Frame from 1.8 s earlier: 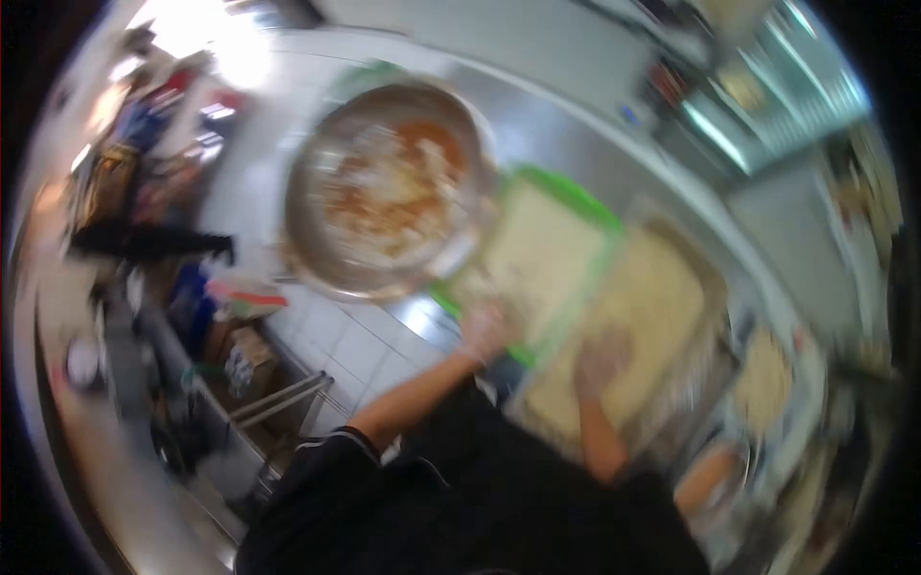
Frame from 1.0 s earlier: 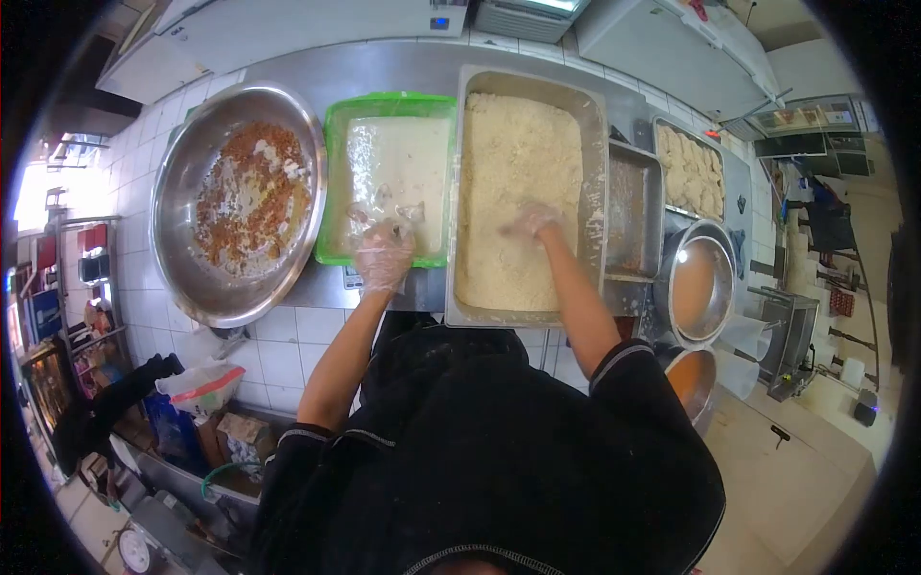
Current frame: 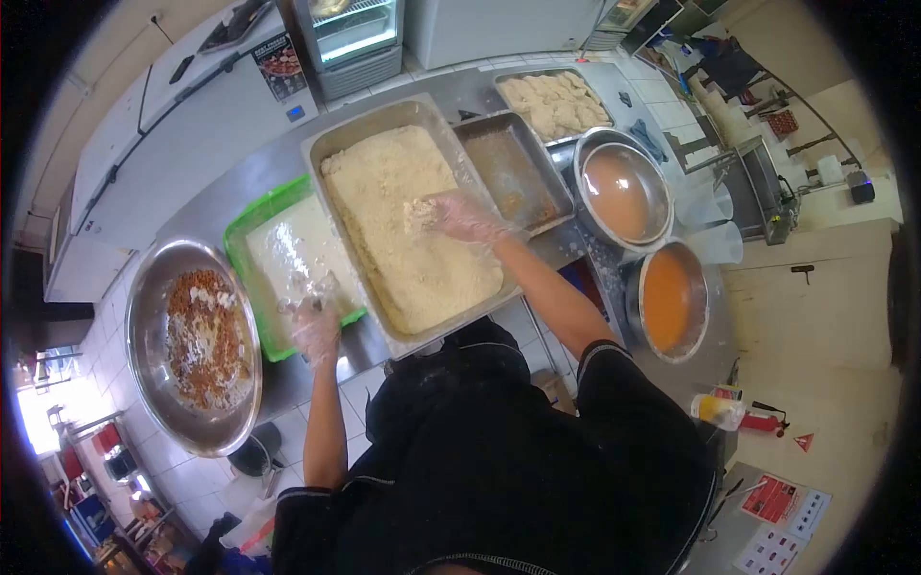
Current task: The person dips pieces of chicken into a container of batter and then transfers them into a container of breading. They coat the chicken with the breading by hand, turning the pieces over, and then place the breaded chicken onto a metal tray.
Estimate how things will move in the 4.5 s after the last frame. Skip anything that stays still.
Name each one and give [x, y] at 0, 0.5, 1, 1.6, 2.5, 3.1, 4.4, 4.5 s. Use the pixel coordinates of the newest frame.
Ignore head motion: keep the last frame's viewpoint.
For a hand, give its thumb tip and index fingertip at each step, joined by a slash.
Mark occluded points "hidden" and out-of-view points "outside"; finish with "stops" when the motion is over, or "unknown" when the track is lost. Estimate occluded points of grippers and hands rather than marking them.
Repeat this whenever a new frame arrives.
breaded chicken piece: [422, 216] [559, 91] hidden hidden hidden hidden hidden hidden
battered chicken piece: hidden hidden hidden hidden [314, 273] [298, 275] [290, 273] [285, 268]
left hand: [327, 303]/[318, 306] [329, 291]/[314, 296] [324, 299]/[297, 295] [328, 284]/[329, 268] [319, 287]/[317, 275] [299, 279]/[302, 265] [289, 270]/[299, 259] [273, 265]/[284, 251]
right hand: [424, 227]/[423, 209] [560, 97]/[554, 86] [538, 115]/[523, 103] [487, 225]/[480, 195] [492, 258]/[498, 229] [474, 252]/[475, 229] [450, 256]/[452, 230] [452, 258]/[451, 231]

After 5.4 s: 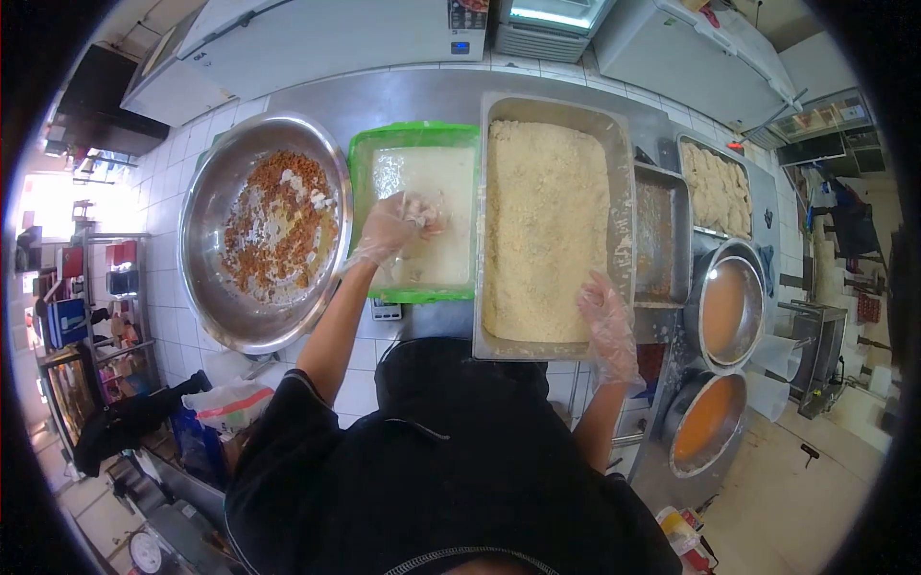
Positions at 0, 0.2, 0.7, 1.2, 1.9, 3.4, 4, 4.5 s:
battered chicken piece: [424, 216] [410, 209] [409, 220] [408, 244] [402, 219] [553, 206] stops
left hand: [419, 215]/[427, 205] [411, 213]/[414, 201] [401, 231]/[400, 222] [405, 245]/[389, 236] [404, 232]/[389, 223] [388, 238]/[385, 230] [396, 251]/[390, 243] [400, 248]/[394, 244]
right hand: [580, 297]/[591, 275] [576, 294]/[587, 270] [553, 297]/[562, 268] [540, 285]/[543, 265] [539, 230]/[531, 230] [494, 206]/[492, 192] [495, 291]/[496, 300] [563, 253]/[588, 234]

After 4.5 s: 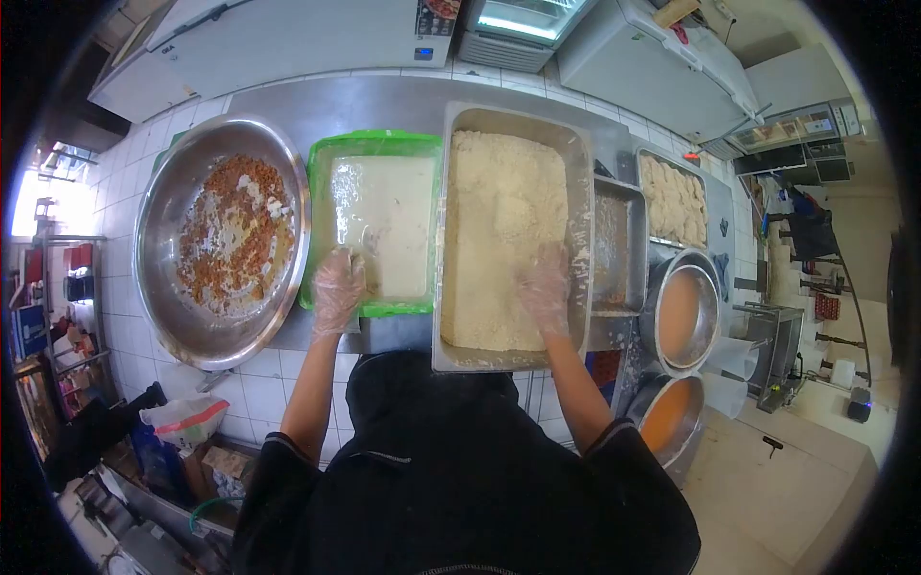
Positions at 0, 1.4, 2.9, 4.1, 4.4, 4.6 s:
left hand: [358, 260]/[352, 256] [360, 262]/[355, 257] [368, 267]/[361, 262] [359, 281]/[360, 266] [371, 272]/[364, 260] [369, 273]/[362, 263]
right hand: [521, 265]/[546, 246] [473, 268]/[478, 262] [548, 224]/[541, 215] [494, 220]/[510, 200] [487, 210]/[500, 186] [485, 231]/[499, 207]

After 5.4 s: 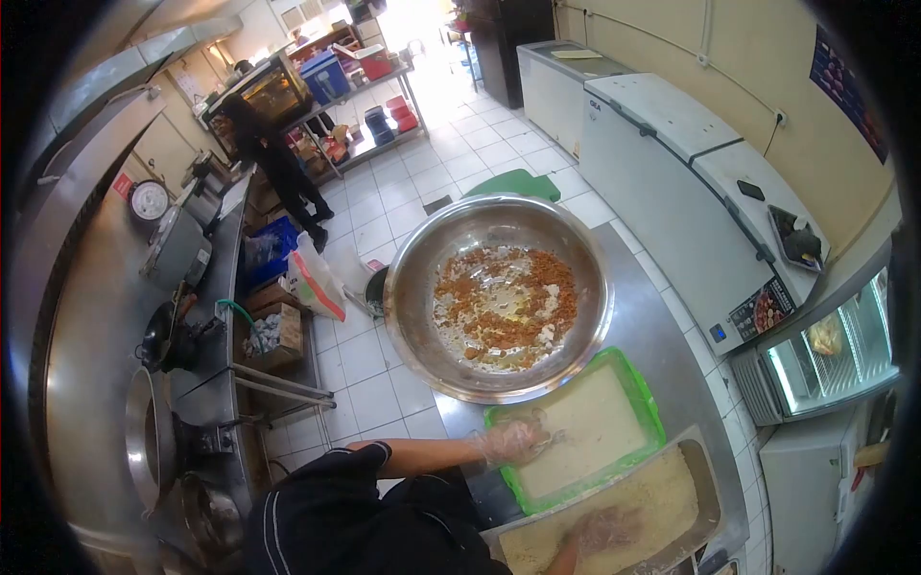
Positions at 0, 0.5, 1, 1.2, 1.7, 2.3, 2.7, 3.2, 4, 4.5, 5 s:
right hand: [615, 509]/[639, 511] [617, 501]/[644, 502] [602, 510]/[629, 508] [594, 512]/[618, 510] [578, 525]/[605, 523] [575, 539]/[587, 531] [571, 542]/[591, 532] [633, 542]/[647, 545] [592, 546]/[616, 553] [546, 551]/[564, 540] [557, 527]/[539, 516]

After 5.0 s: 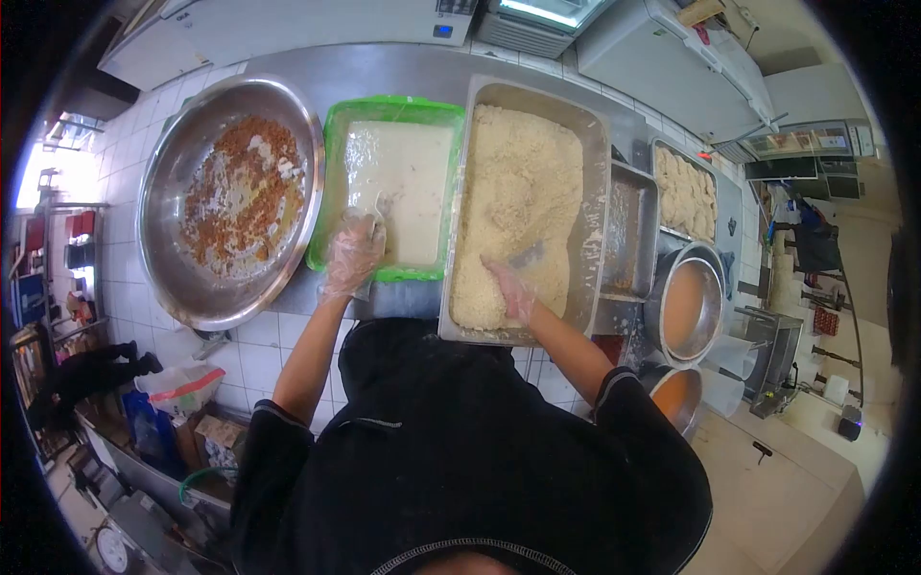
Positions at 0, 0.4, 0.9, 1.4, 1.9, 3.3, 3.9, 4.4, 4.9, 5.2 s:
battered chicken piece: [509, 200] hidden hidden hidden hidden [507, 250] [538, 210] hidden hidden hidden
left hand: [379, 230]/[374, 224] [381, 231]/[374, 225] [379, 230]/[373, 226] [349, 233]/[371, 211] [379, 238]/[374, 231] stops
right hand: [482, 259]/[460, 270] [514, 238]/[495, 240] [544, 185]/[532, 180] [470, 236]/[469, 219] [485, 284]/[472, 257] [513, 213]/[502, 223] [531, 183]/[518, 182] [561, 172]/[546, 172] [496, 271]/[487, 258] [504, 299]/[500, 304]

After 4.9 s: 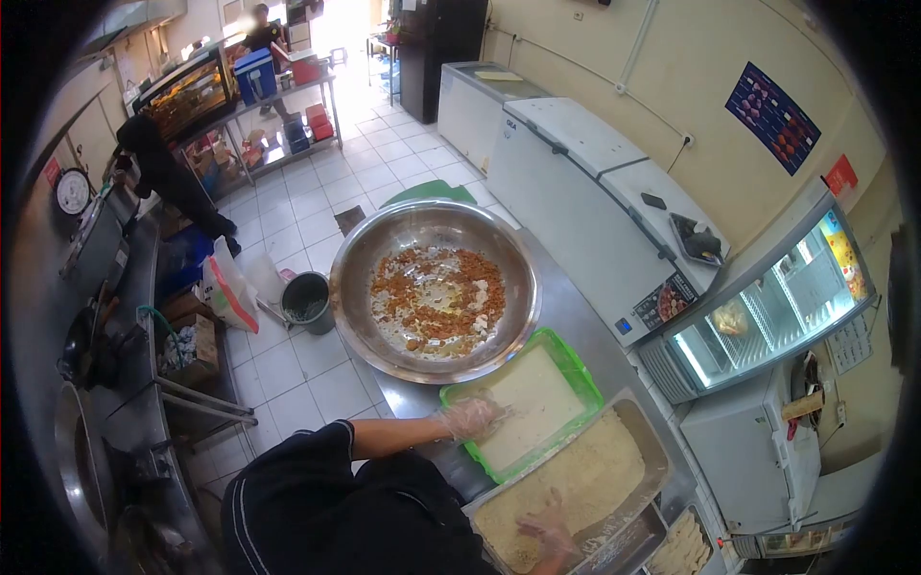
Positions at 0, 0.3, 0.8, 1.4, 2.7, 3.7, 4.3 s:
right hand: [536, 507]/[534, 496] [518, 527]/[506, 529] [488, 520]/[509, 534] [483, 519]/[501, 519] [561, 468]/[585, 466] [563, 483]/[586, 483] [580, 478]/[605, 478]

